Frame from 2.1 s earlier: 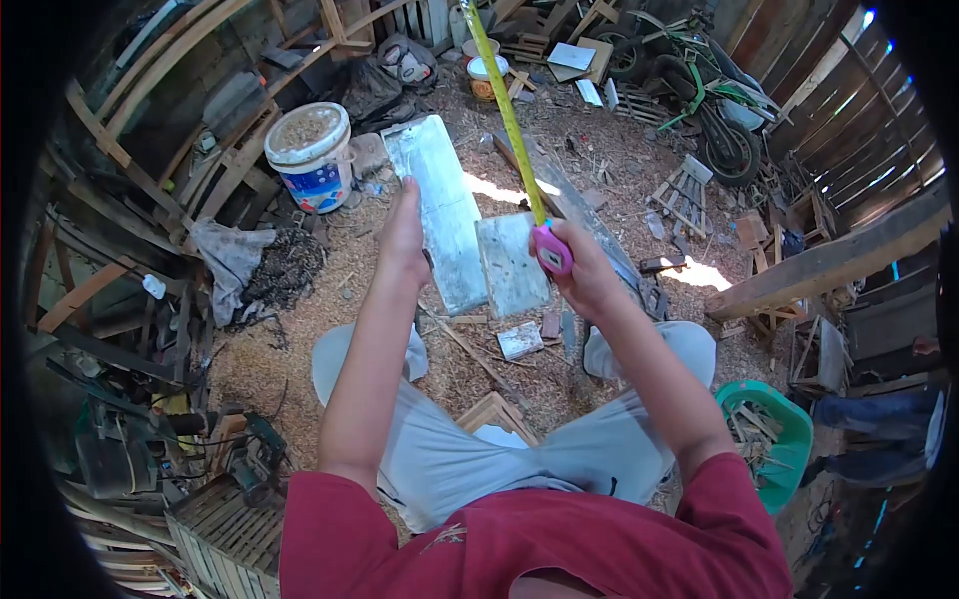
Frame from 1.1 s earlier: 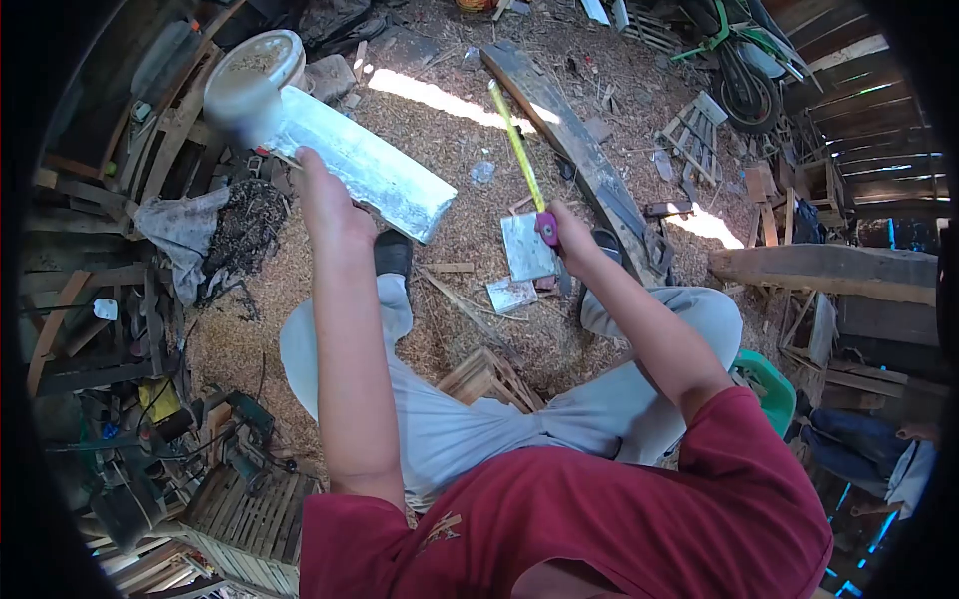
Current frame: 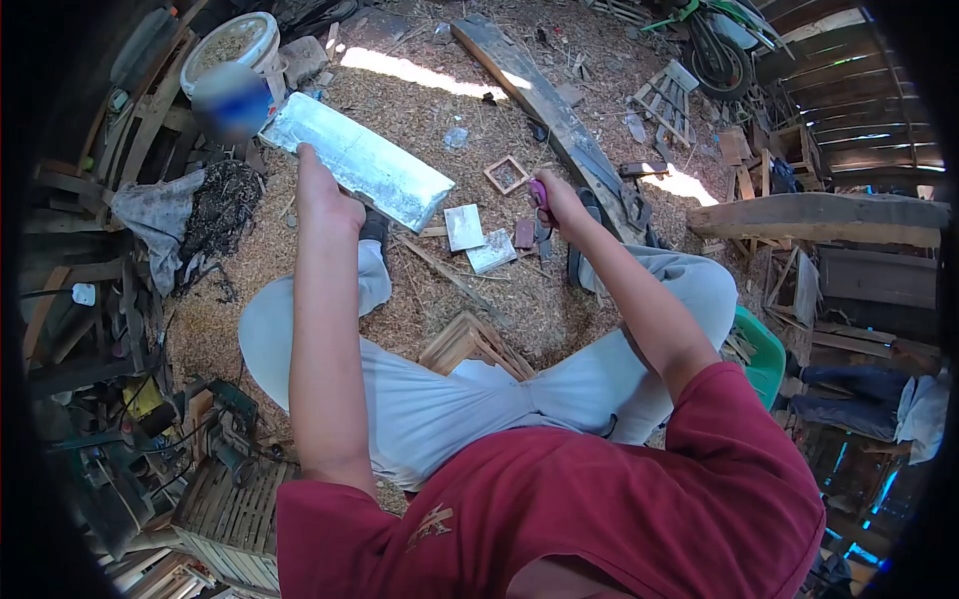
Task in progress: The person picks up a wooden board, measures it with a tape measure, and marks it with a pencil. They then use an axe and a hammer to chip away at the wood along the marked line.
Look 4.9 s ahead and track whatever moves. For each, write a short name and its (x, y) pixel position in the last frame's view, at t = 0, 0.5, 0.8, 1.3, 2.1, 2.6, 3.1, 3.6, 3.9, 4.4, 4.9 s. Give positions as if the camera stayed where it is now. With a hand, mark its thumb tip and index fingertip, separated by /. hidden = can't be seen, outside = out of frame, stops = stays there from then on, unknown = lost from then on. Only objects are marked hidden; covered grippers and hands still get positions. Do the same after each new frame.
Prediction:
long white wooden board: (360, 160) (399, 145) (426, 159) (451, 146) (451, 159) (451, 206) (463, 195) (450, 203) (473, 188) (497, 148) (474, 127)
pink and blue tape measure: (539, 195) (558, 243) hidden hidden hidden hidden hidden hidden hidden hidden hidden
try square with red handle: (544, 240) (544, 240) (544, 240) (544, 240) (544, 240) (544, 240) (544, 240) (544, 240) (544, 240) (544, 240) (572, 248)
left hand: (305, 143)/(335, 129) (328, 127)/(365, 106) (375, 126)/(406, 121) (423, 126)/(431, 126) (421, 142)/(427, 140) (426, 183)/(428, 182) (429, 173)/(441, 170) (420, 182)/(431, 182) (445, 163)/(455, 166) (463, 124)/(481, 125) (423, 106)/(454, 98)
right hand: (537, 175)/(533, 195) (544, 223)/(545, 230) (525, 265)/(527, 268) (510, 267)/(516, 269) (509, 264)/(523, 269) (527, 275)/(532, 283) (529, 265)/(539, 262) (540, 281)/(553, 271) (554, 282)/(556, 275) (555, 274)/(556, 271) (550, 251)/(559, 260)

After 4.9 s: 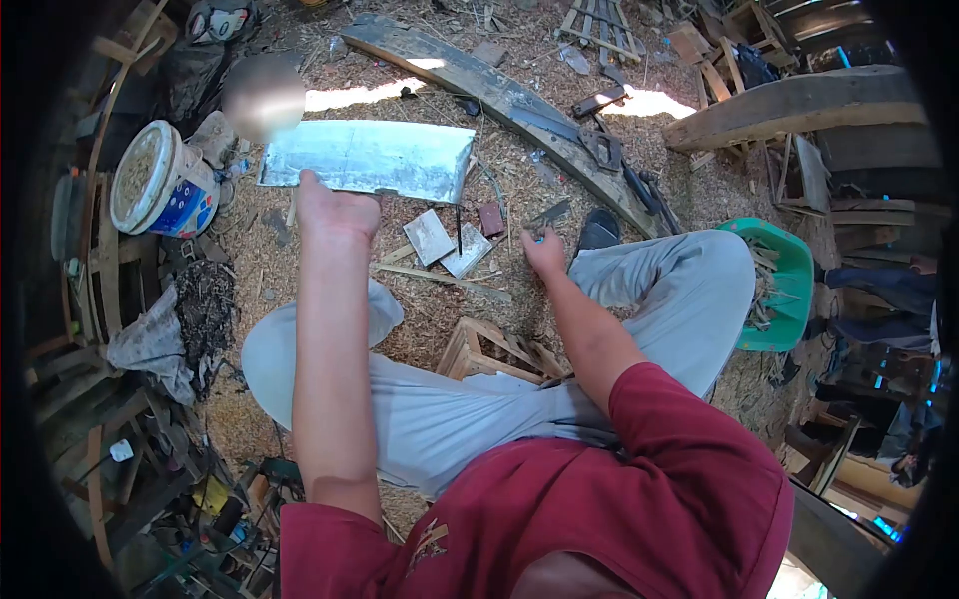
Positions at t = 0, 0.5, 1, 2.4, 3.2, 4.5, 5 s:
long white wooden board: (369, 159) (281, 208) (249, 252) (301, 137) (305, 84) (380, 181) (366, 173)
pink and blue tape measure: hidden hidden hidden hidden (481, 64) (370, 107) (356, 120)
try square with red handle: (545, 219) (458, 226) (431, 243) stops
left hand: (304, 167)/(335, 138) (231, 228)/(247, 195) (209, 272)/(222, 233) (320, 176)/(255, 139) (311, 124)/(294, 111) (320, 121)/(337, 132) (293, 132)/(324, 140)
right hand: (523, 232)/(537, 235) (466, 269)/(478, 255) (414, 212)/(423, 202) (377, 98)/(350, 71) (439, 2)/outside (369, 142)/(348, 95) (346, 155)/(340, 107)

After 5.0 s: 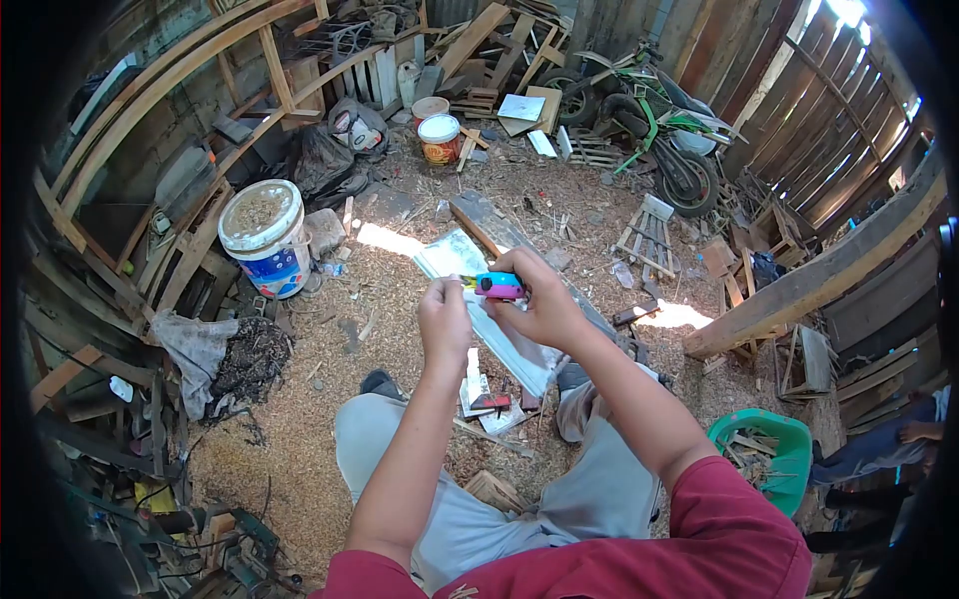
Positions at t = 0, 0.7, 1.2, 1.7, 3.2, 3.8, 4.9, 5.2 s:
long white wooden board: (489, 320) (429, 314) (411, 313) (386, 321) (420, 291) (426, 281) (437, 272) (439, 275)
pink and blue tape measure: (499, 286) (512, 321) (528, 338) (527, 367) (520, 379) (529, 368) stops
left hand: (453, 274)/(469, 289) (382, 276)/(402, 280) (359, 274)/(381, 273) (334, 290)/(356, 288) (398, 270)/(374, 251) (409, 270)/(383, 246) stops
right hand: (491, 304)/(499, 276) (496, 318)/(495, 325) (506, 327)/(519, 346) (509, 360)/(518, 370) (501, 359)/(501, 374) (513, 349)/(513, 364) stops

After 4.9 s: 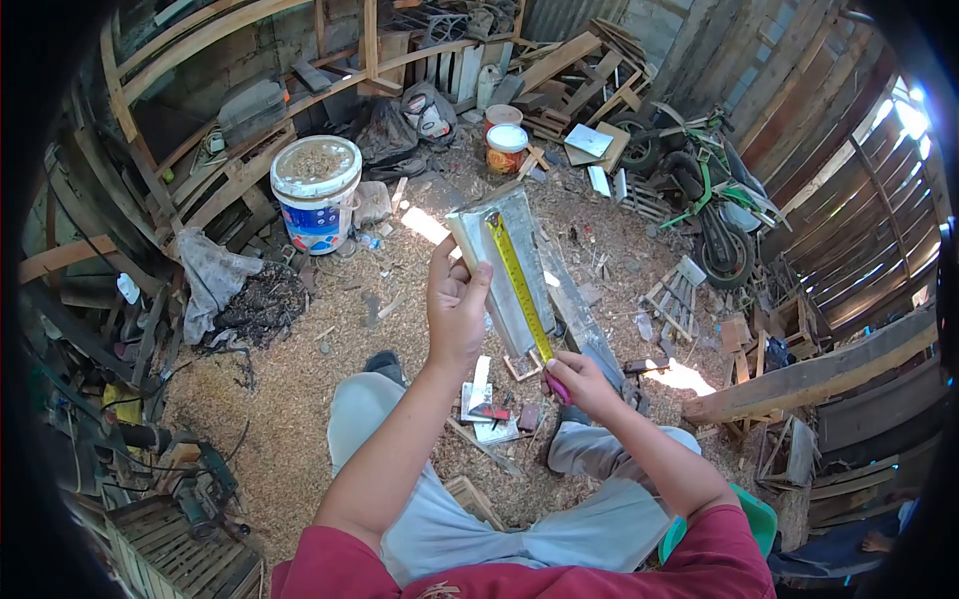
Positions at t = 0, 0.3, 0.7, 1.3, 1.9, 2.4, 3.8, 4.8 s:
long white wooden board: (506, 273) (507, 276) (508, 272) (506, 279) (514, 282) (491, 301) (481, 307) (468, 318)
pink and blue tape measure: (557, 385) (556, 383) (554, 380) (552, 380) (554, 380) (547, 384) (539, 388) (541, 396)
left hand: (486, 264)/(465, 233) (484, 263)/(462, 235) (482, 263)/(460, 236) (479, 262)/(457, 238) (488, 272)/(470, 244) (455, 253)/(459, 247) (431, 245)/(430, 242) (409, 253)/(417, 250)
right hand: (549, 362)/(543, 376) (548, 362)/(543, 377) (545, 360)/(542, 377) (544, 361)/(542, 379) (544, 361)/(543, 371) (536, 371)/(535, 377) (529, 376)/(533, 384) (536, 369)/(531, 385)

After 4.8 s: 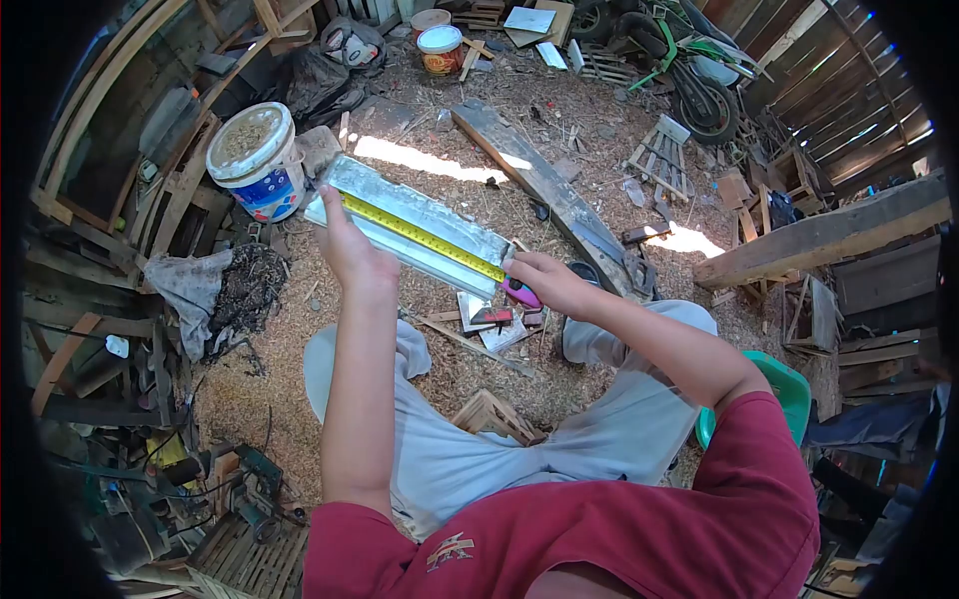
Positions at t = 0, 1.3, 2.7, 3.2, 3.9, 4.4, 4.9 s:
long white wooden board: (414, 229) (414, 240) (409, 232) (393, 234) (354, 219) (384, 229) (402, 280)
pink and blue tape measure: (520, 292) (522, 292) (531, 289) (541, 289) (550, 254) (553, 257) (565, 280)
left hand: (326, 186)/(341, 179) (327, 200)/(344, 194) (333, 198)/(343, 191) (336, 203)/(349, 193) (418, 226)/(405, 200) (331, 199)/(343, 196) (332, 212)/(361, 205)
right hand: (505, 264)/(507, 283) (514, 288)/(507, 290) (520, 288)/(513, 288) (516, 282)/(509, 285) (530, 229)/(516, 240) (536, 233)/(529, 243) (546, 261)/(548, 268)

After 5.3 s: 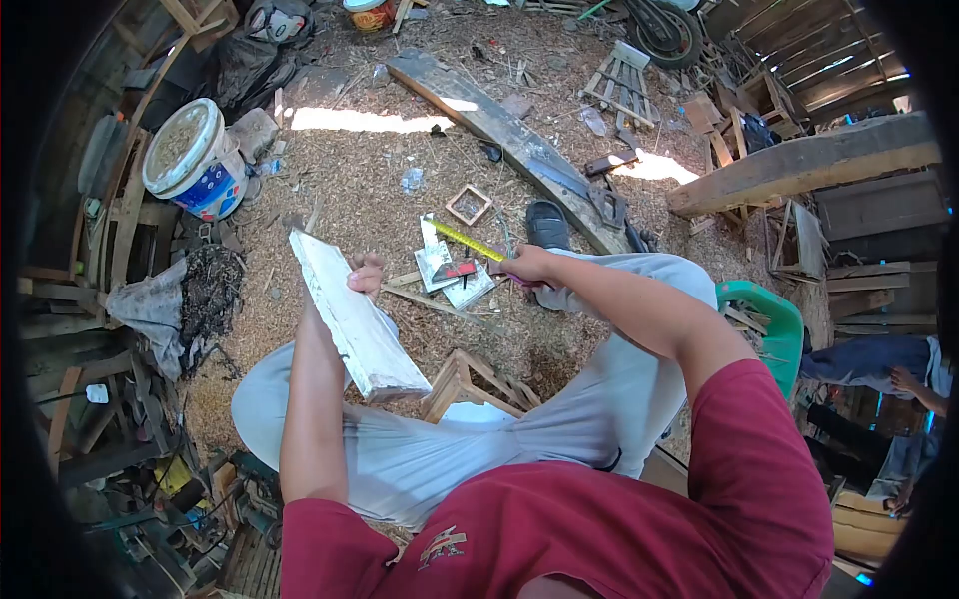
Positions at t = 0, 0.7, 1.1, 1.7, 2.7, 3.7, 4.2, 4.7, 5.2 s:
long white wooden board: (357, 317) (394, 295) (446, 246) (582, 184) (556, 203) (535, 178) (546, 190) (559, 199) (557, 189)
pink and blue tape measure: (520, 273) (528, 319) stops
hand saw: (584, 190) (584, 190) (584, 190) (584, 190) (588, 193) (557, 139) (572, 124) stops
axe with dark wooden handle: (611, 162) (611, 162) (611, 162) (611, 162) (611, 162) (611, 162) (623, 164) (626, 172) (570, 214)
left hand: (345, 250)/(357, 260) (349, 228)/(413, 240) (438, 208)/(464, 213) (595, 180)/(591, 179) (562, 201)/(561, 196) (540, 173)/(533, 168) (549, 188)/(550, 177) (562, 182)/(559, 189) (541, 158)/(556, 173)
right hand: (494, 269)/(513, 272) (522, 258)/(515, 252) (623, 139)/(607, 127) (654, 228)/(655, 229) (635, 209)/(640, 206) (600, 143)/(601, 150) (619, 147)/(618, 154) (620, 178)/(628, 174) (604, 222)/(603, 205)

